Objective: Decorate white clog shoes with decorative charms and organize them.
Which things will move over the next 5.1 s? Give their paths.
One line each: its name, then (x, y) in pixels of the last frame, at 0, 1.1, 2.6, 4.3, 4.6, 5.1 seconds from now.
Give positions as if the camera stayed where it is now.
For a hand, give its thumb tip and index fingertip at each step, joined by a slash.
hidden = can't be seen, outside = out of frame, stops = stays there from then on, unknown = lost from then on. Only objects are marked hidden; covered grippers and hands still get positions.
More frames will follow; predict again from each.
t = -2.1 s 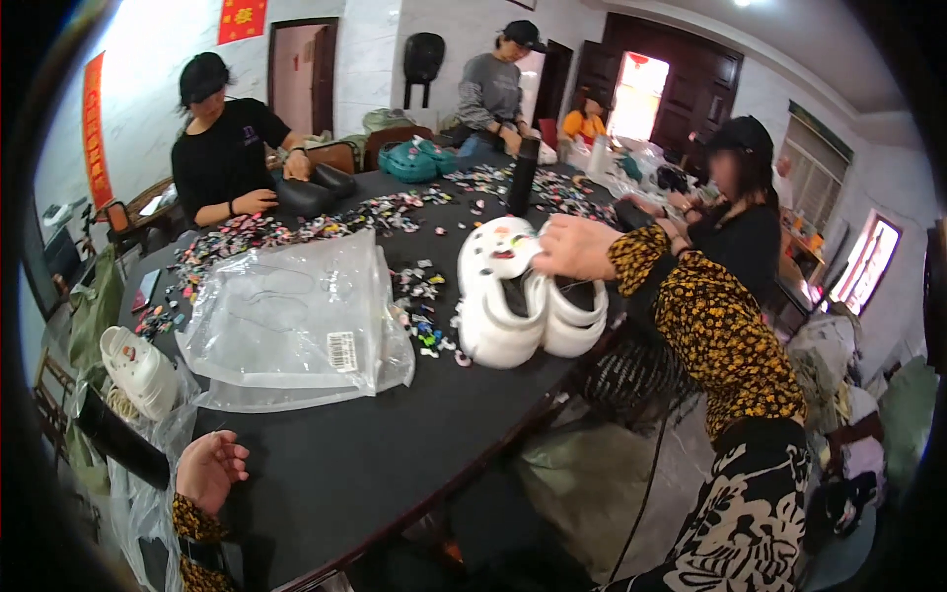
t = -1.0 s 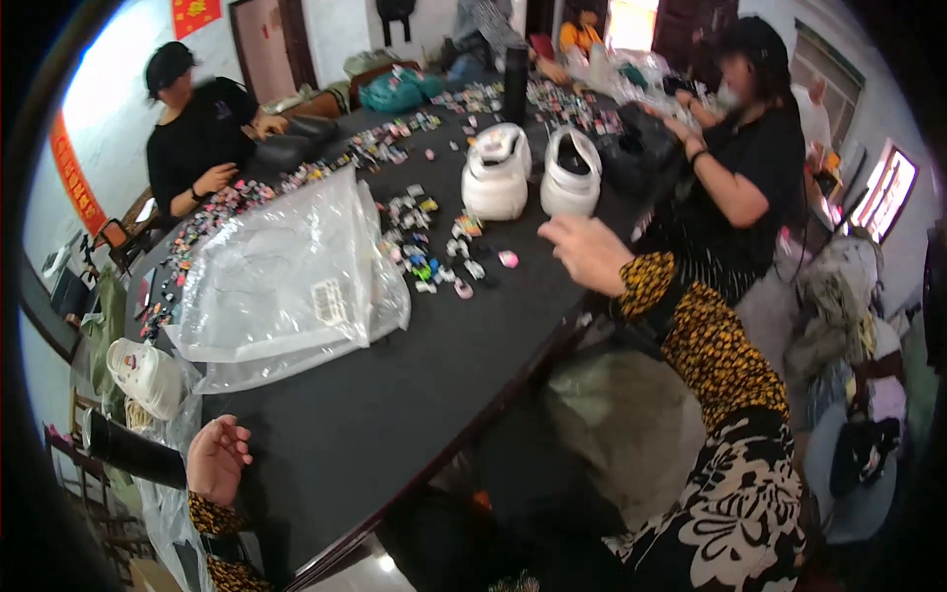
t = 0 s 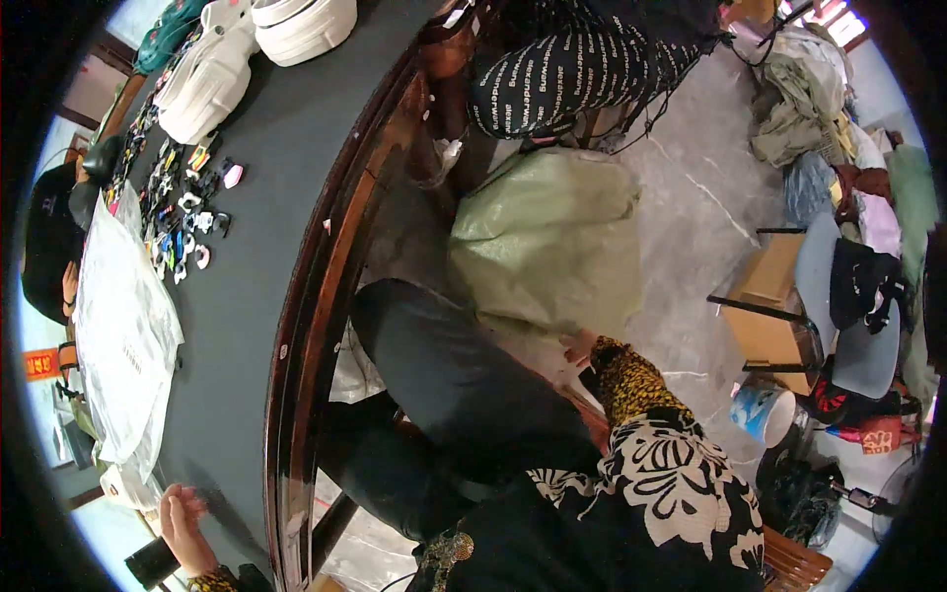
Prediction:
left hand: (172, 498)/(177, 485) (235, 514)/(224, 497) (236, 514)/(226, 501) (239, 503)/(229, 489) (234, 516)/(225, 502) (254, 511)/(240, 497)
right hand: (603, 329)/(596, 343) (483, 297)/(484, 292) (589, 293)/(591, 275) unknown

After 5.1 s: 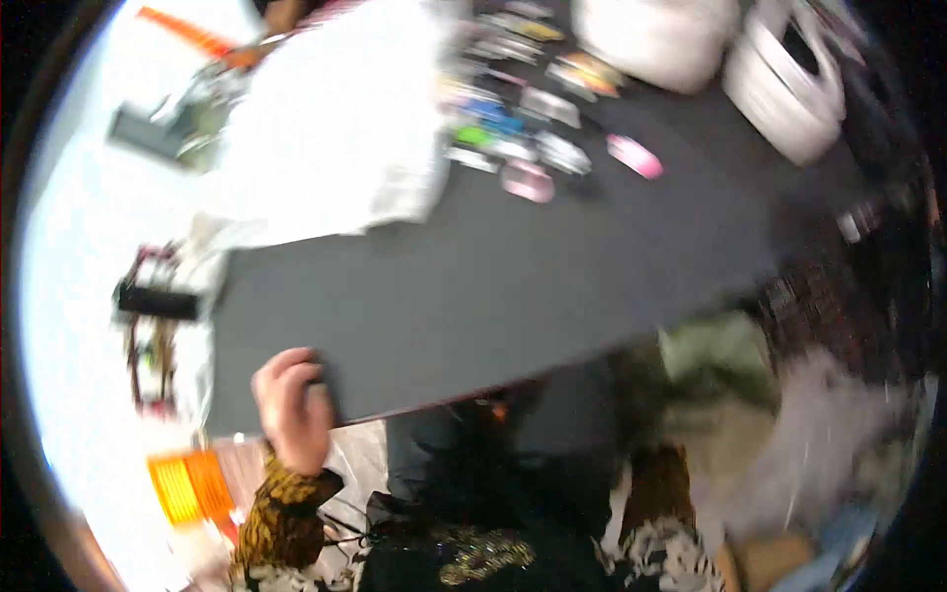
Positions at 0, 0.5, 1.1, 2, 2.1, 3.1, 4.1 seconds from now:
green woven sack: (703, 392) (706, 319) (707, 316) (697, 379) (699, 389) (677, 412) (677, 412)
clear plastic bag: hidden hidden hidden hidden hidden (756, 456) (722, 451)
left hand: (309, 390)/(311, 371) (335, 392)/(326, 375) (333, 387)/(324, 371) (293, 377)/(298, 355) (300, 378)/(303, 357) (306, 378)/(309, 361) (320, 391)/(319, 382)
right hand: (549, 310)/(551, 306) (357, 278)/(355, 274) (361, 280)/(358, 277) (675, 441)/(675, 436) (686, 457)/(688, 453) (814, 441)/(813, 438) (816, 425)/(816, 410)

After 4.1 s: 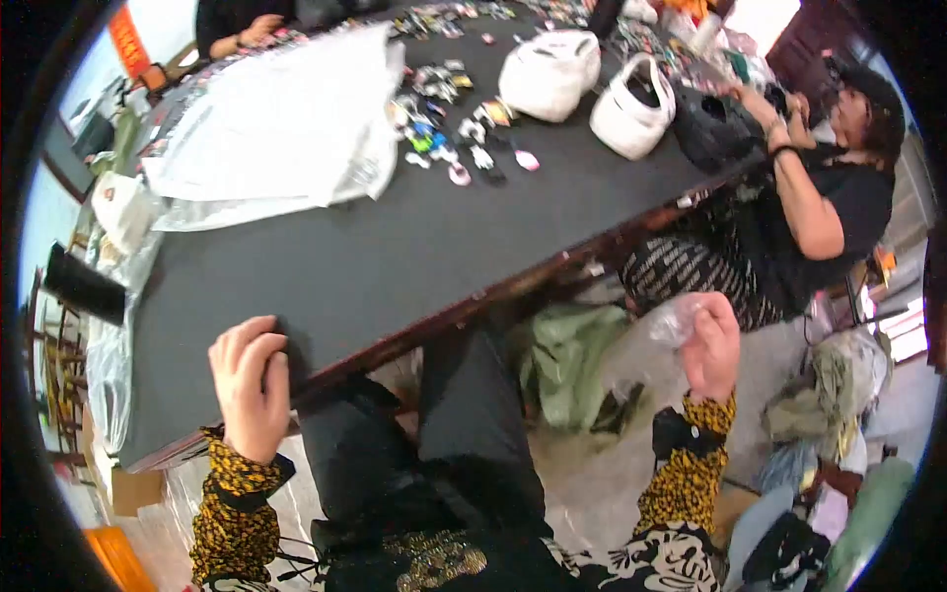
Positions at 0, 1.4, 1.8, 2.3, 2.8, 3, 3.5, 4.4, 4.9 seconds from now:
clear plastic bag: (636, 363) (434, 85) hidden (244, 120) (250, 116) (240, 70) (285, 64) (289, 183) (218, 22)
left hand: (272, 357)/(275, 343) (180, 62)/(192, 80) unknown

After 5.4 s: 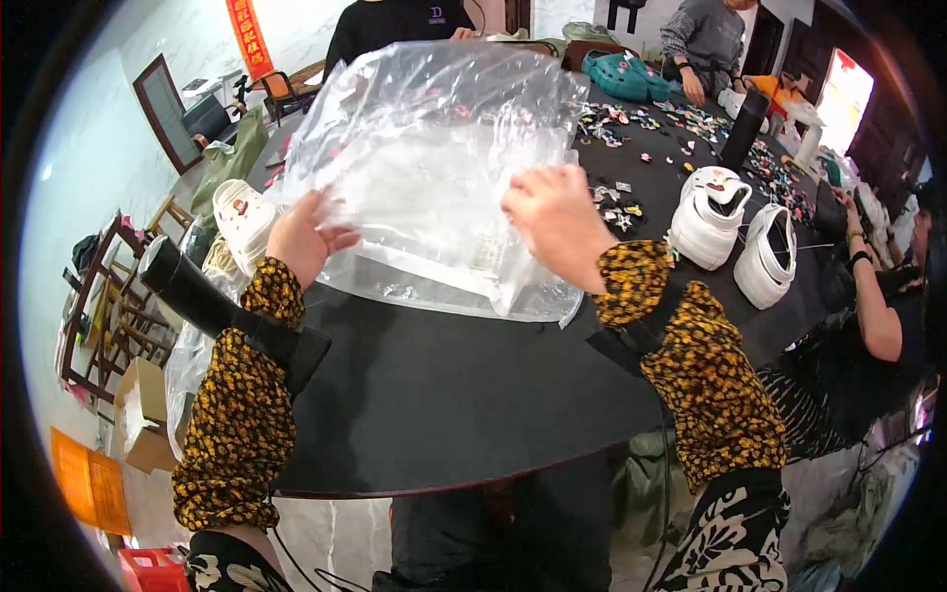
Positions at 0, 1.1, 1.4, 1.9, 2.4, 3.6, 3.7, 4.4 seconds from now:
green woven sack: (648, 496) (652, 501) (655, 492) (632, 498) (632, 492) (643, 502) (644, 501) (668, 497)
clear plastic bag: (429, 155) (436, 202) stops
left hand: (313, 189)/(332, 186) (348, 386)/(359, 374) (351, 401)/(356, 383) (338, 404)/(343, 388) (327, 400)/(329, 384) (325, 413)/(326, 404) (327, 412)/(328, 403) (369, 417)/(375, 410)
right hand: (521, 215)/(510, 208) (677, 528)/(677, 522) (587, 485)/(593, 475) (643, 502)/(646, 501) (636, 502)/(641, 499) (650, 520)/(663, 512) (649, 521)/(663, 512) (751, 532)/(776, 524)

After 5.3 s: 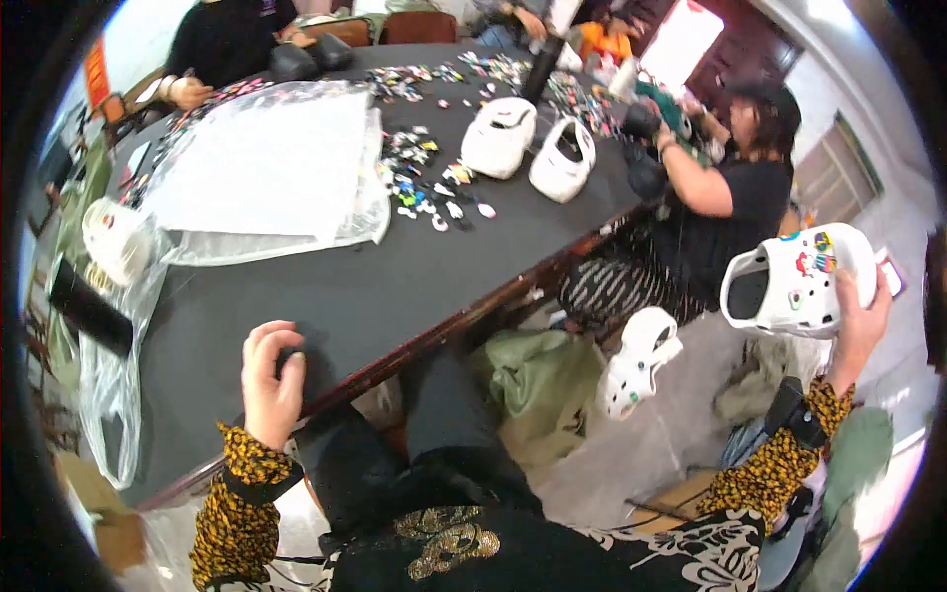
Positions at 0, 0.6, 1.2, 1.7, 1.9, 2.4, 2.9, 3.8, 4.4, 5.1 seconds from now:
white clog with cupcake and avocado charms: (799, 281) (776, 87) (639, 8) outside outside (257, 137) (351, 120) (267, 251) (196, 280) (358, 193)
white clog with red and green charms: (636, 363) (454, 335) (406, 320) (374, 367) (363, 371) (273, 305) (280, 325) (132, 360) (132, 360) (271, 314)
left hand: (298, 360)/(299, 345) (439, 392)/(388, 307) (354, 342)/(359, 291) (359, 331)/(331, 283) (309, 313)/(307, 309) (219, 241)/(249, 215) (296, 296)/(324, 278) (203, 549)/(252, 481) (264, 520)/(282, 460) (314, 384)/(302, 357)

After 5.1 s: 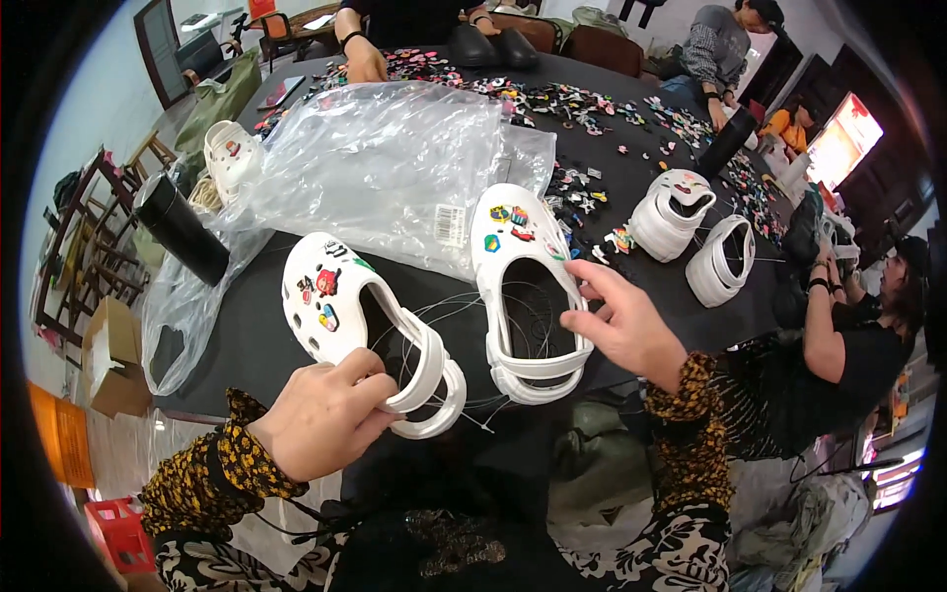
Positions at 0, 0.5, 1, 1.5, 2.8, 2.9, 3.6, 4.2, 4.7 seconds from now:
white clog with cupcake and avocado charms: (528, 289) (518, 285) (562, 249) (495, 295) (477, 296) (478, 296) (451, 297) (448, 296) (480, 296)
white clog with red and green charms: (370, 329) (362, 327) (341, 276) (320, 258) (329, 254) stops
small pink charm: hidden hidden hidden (580, 290) (580, 290) (580, 290) (583, 287) (600, 285) (591, 290)
left hand: (388, 420)/(387, 390) (318, 387)/(332, 367) (289, 349)/(296, 330) (243, 309)/(275, 279) (438, 401)/(469, 376) (431, 401)/(463, 375) (393, 345)/(399, 295) (441, 269)/(450, 259) (470, 335)/(484, 304)
right hand: (567, 319)/(569, 270) (580, 306)/(566, 256) (622, 303)/(612, 245) (506, 348)/(513, 294) (598, 277)/(596, 260) (597, 277)/(596, 260) (583, 293)/(594, 278) (607, 284)/(609, 283) (601, 292)/(600, 285)

